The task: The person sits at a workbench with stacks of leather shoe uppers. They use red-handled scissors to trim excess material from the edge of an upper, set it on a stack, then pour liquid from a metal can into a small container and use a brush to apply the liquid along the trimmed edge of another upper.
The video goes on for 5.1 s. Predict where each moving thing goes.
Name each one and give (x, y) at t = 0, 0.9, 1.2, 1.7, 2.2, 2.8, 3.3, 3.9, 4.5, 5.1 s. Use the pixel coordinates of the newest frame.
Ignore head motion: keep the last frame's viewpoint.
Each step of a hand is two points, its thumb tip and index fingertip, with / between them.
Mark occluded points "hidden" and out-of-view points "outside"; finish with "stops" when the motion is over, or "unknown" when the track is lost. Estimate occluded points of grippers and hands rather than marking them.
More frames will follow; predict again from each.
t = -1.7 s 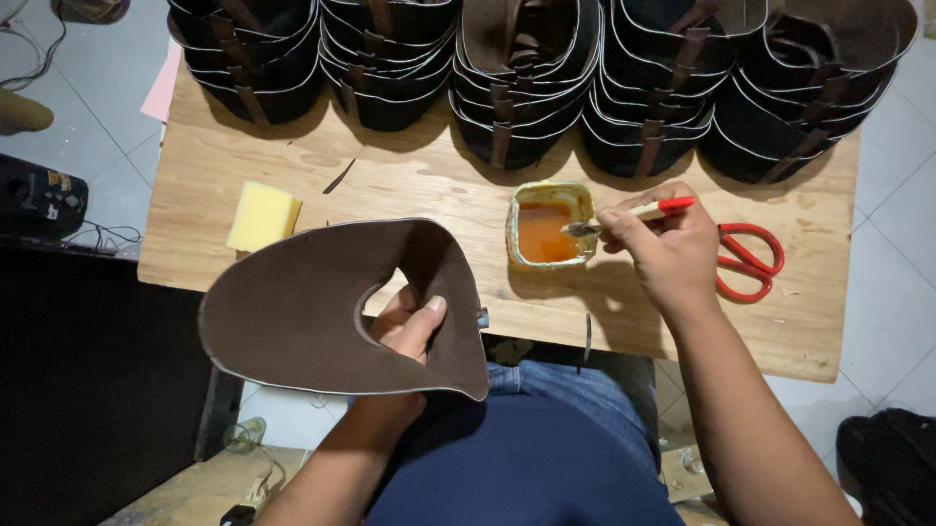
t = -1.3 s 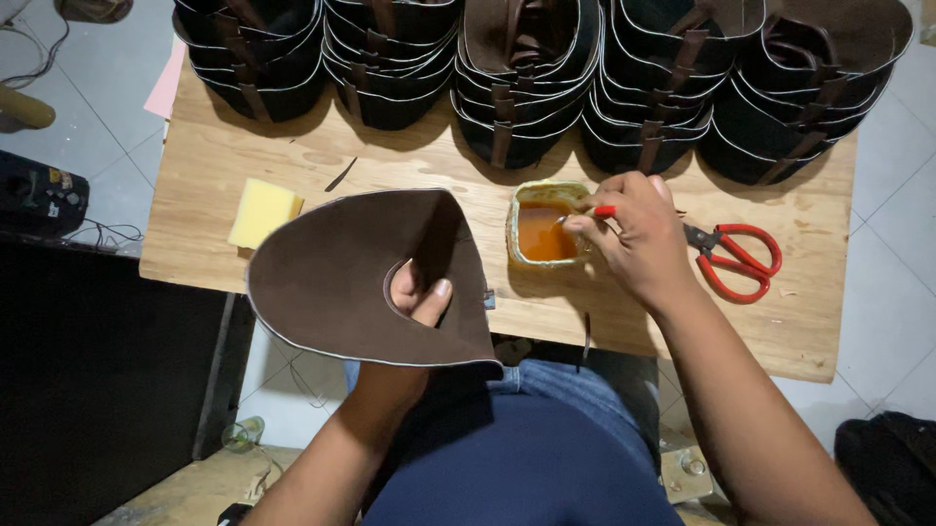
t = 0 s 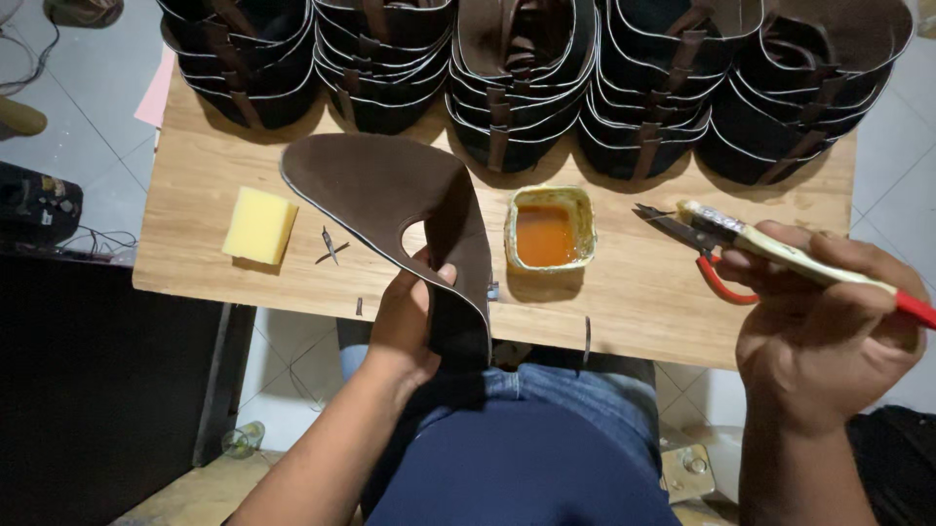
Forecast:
black and brown leather shoe upper: (411, 209) (443, 236) (448, 245) (426, 281) (416, 293) (417, 325) (426, 340) (402, 302) (421, 310) (464, 337)
small brush with red-tipped handle: (804, 263) (587, 264) (583, 271) (571, 288) (576, 306) (581, 315) (576, 309) (583, 231) (598, 279) (580, 282)
left hand: (448, 270)/(449, 249) (485, 288)/(497, 256) (485, 289)/(494, 262) (482, 283)/(499, 274) (489, 285)/(510, 275) (480, 305)/(473, 265) (484, 327)/(476, 273) (472, 274)/(458, 240) (497, 296)/(491, 252) (508, 278)/(504, 238)
right hand: (838, 273)/(809, 253) (576, 274)/(578, 247) (566, 279)/(573, 256) (553, 299)/(564, 279) (556, 314)/(563, 294) (565, 326)/(565, 304) (555, 321)/(564, 301) (570, 238)/(578, 223) (587, 293)/(593, 272) (562, 292)/(571, 272)

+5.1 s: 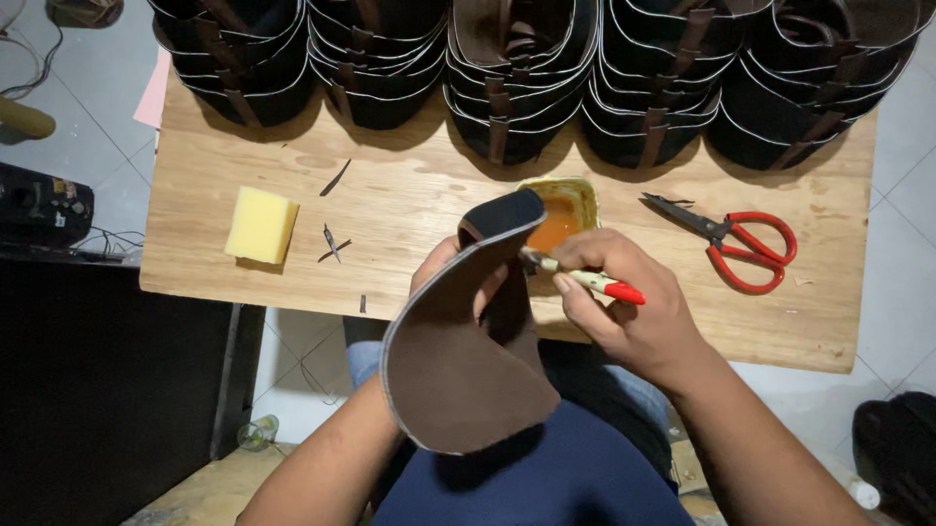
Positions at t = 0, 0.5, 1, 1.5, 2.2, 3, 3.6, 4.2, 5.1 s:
black and brown leather shoe upper: (465, 333) (458, 342) (431, 322) (464, 354) (451, 366) (478, 344) (464, 339) (436, 361) (467, 333)
small brush with red-tipped handle: (582, 275) (595, 277) (584, 308) (573, 308) (595, 310) (586, 312) (601, 304) (605, 224) (589, 276)
left hand: (508, 272)/(504, 231) (507, 277)/(500, 237) (501, 318)/(491, 258) (492, 263)/(490, 241) (461, 256)/(469, 243) (483, 269)/(485, 262) (459, 254)/(468, 228) (460, 298)/(450, 299) (497, 300)/(504, 259)
right hand: (563, 286)/(573, 265) (575, 286)/(583, 264) (566, 321)/(571, 302) (553, 317)/(561, 297) (573, 319)/(577, 298) (565, 321)/(568, 304) (579, 314)/(579, 299) (584, 234)/(590, 220) (574, 282)/(576, 271)

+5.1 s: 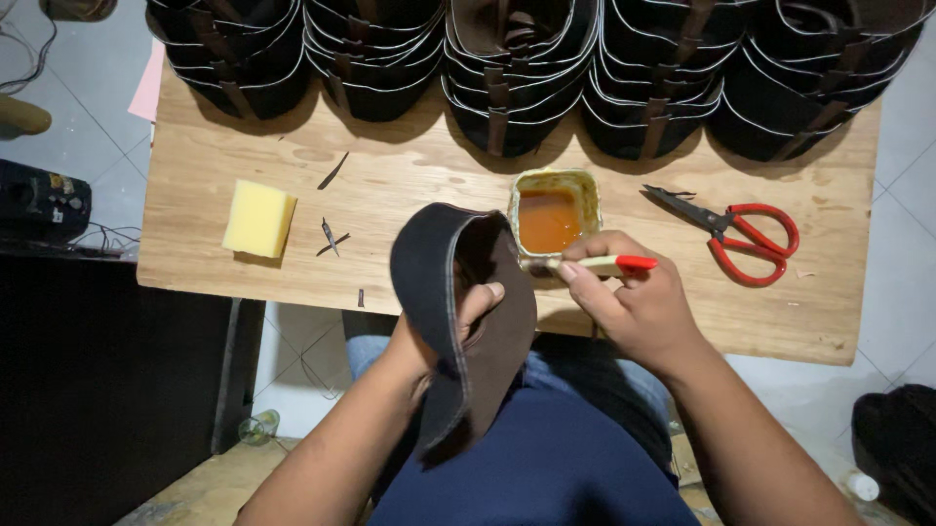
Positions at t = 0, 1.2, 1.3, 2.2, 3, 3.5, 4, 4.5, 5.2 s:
black and brown leather shoe upper: (465, 324) (465, 308) (468, 307) (451, 320) (447, 301) (439, 292) (464, 287) (457, 283) (439, 283)
small brush with red-tipped handle: (588, 266) (584, 259) (570, 259) (604, 287) (603, 309) (582, 218) (623, 266) (609, 274) (634, 281)
left hand: (495, 291)/(502, 250) (503, 295)/(509, 251) (504, 292)/(512, 256) (492, 312)/(505, 266) (484, 284)/(486, 246) (470, 273)/(479, 258) (486, 268)/(501, 265) (492, 264)/(513, 263) (475, 270)/(501, 271)
right hand: (573, 272)/(575, 262) (560, 269)/(567, 247) (551, 267)/(558, 246) (582, 298)/(582, 284) (583, 309)/(581, 293) (566, 224)/(572, 211) (603, 272)/(600, 256) (585, 285)/(586, 270) (607, 283)/(612, 274)

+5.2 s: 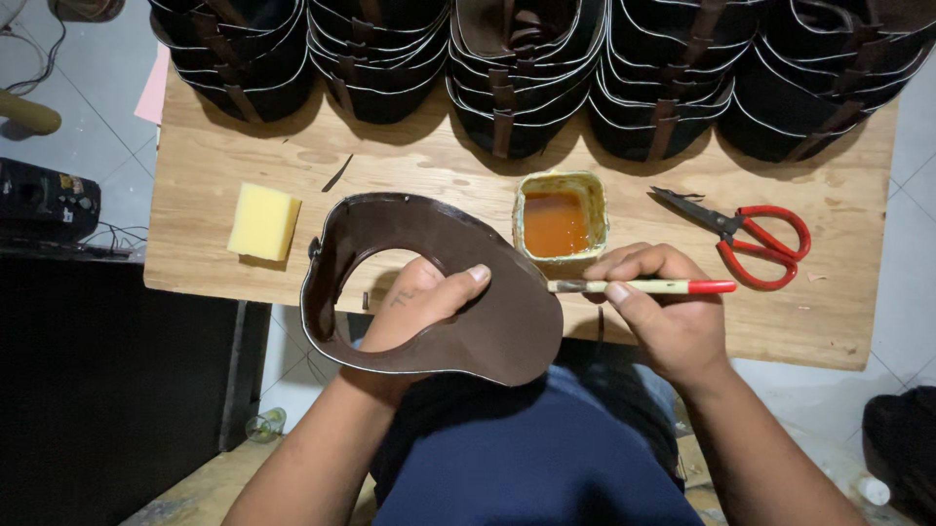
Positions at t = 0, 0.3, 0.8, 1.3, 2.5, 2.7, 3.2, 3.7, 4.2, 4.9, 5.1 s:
black and brown leather shoe upper: (442, 288) (440, 291) (409, 313) (427, 316) (421, 325) (422, 324) (424, 351) (421, 329) (423, 339) (470, 315) (458, 313)
small brush with red-tipped handle: (641, 286) (636, 283) (588, 221) (646, 249) (646, 259) (657, 260) (629, 262) (640, 246) (637, 254) (587, 222) (629, 226)
left hand: (479, 275)/(504, 276) (481, 270)/(503, 269) (457, 267)/(470, 289) (481, 286)/(503, 278) (482, 289)/(504, 276) (479, 290)/(502, 281) (490, 296)/(505, 305) (481, 272)/(505, 269) (476, 278)/(501, 267) (477, 271)/(488, 245) (473, 267)/(494, 250)
right hand: (613, 288)/(618, 278) (609, 287)/(612, 278) (572, 229)/(579, 210) (622, 258)/(622, 239) (615, 264)/(622, 254) (624, 268)/(635, 251) (598, 274)/(604, 256) (633, 247)/(627, 232) (615, 263)/(622, 247) (567, 229)/(579, 214) (604, 237)/(616, 218)

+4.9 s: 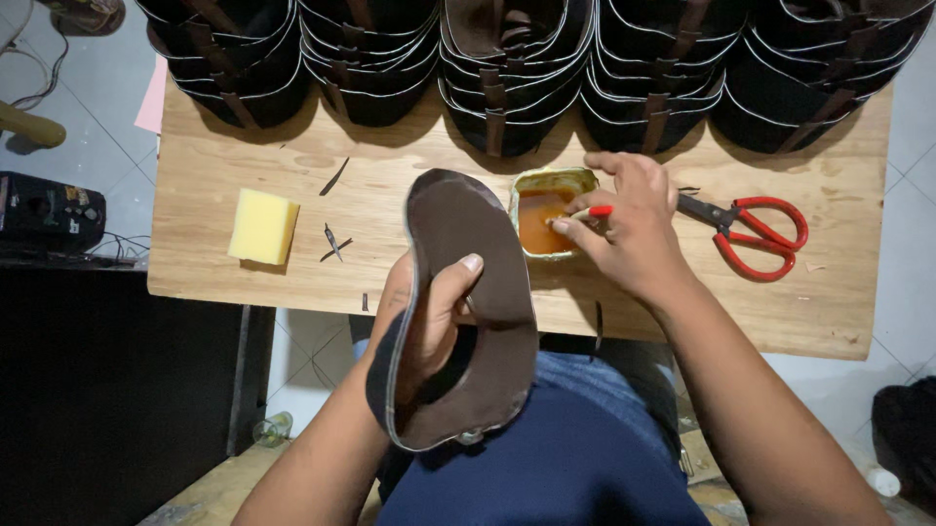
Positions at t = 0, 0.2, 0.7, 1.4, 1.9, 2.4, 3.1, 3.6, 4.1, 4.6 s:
black and brown leather shoe upper: (468, 310) (457, 309) (476, 323) (487, 332) (468, 302) (475, 309) (473, 288) stops
small brush with red-tipped handle: (582, 215) (623, 218) (639, 230) (637, 258) (643, 252) (633, 253) (624, 268) (625, 273) (639, 274) (627, 273)
left hand: (473, 266)/(484, 241) (470, 263)/(491, 245) (496, 280)/(511, 250) (509, 320)/(528, 316) (505, 299)/(507, 281) (515, 297)/(526, 266) (508, 282)/(514, 266) (513, 275)/(514, 274) (512, 280)/(517, 282) (518, 286)/(532, 289)
right hand: (563, 223)/(574, 207) (599, 229)/(611, 210) (624, 236)/(620, 223) (611, 265)/(614, 260) (612, 250)/(617, 242) (601, 258)/(608, 244) (594, 275)/(597, 262) (603, 270)/(605, 256) (608, 277)/(617, 264) (600, 277)/(604, 258)

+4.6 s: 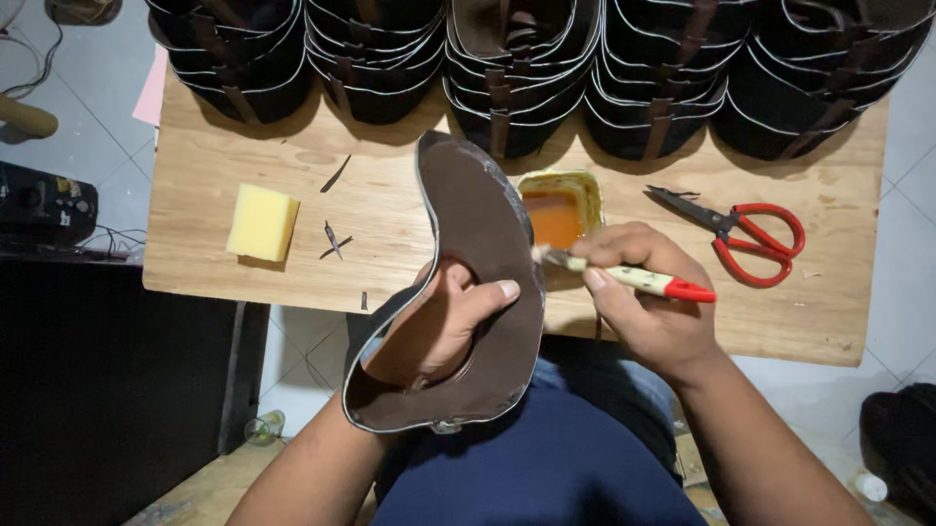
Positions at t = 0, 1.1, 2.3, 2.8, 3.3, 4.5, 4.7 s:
black and brown leather shoe upper: (468, 289) (467, 290) (458, 260) (470, 273) (463, 277) (440, 270) (435, 267)
small brush with red-tipped handle: (624, 275) (609, 295) (613, 279) (605, 270) (590, 309) (684, 220) (649, 216)
left hand: (514, 286)/(529, 290) (501, 245)/(504, 243) (496, 254)/(499, 261) (504, 261)/(511, 258) (496, 255)/(502, 236) (497, 260)/(507, 261) (497, 257)/(510, 255)
right hand: (597, 278)/(602, 260) (585, 302)/(582, 286) (590, 281)/(587, 267) (579, 278)/(581, 258) (561, 315)/(568, 295) (666, 220)/(661, 218) (661, 211)/(641, 224)

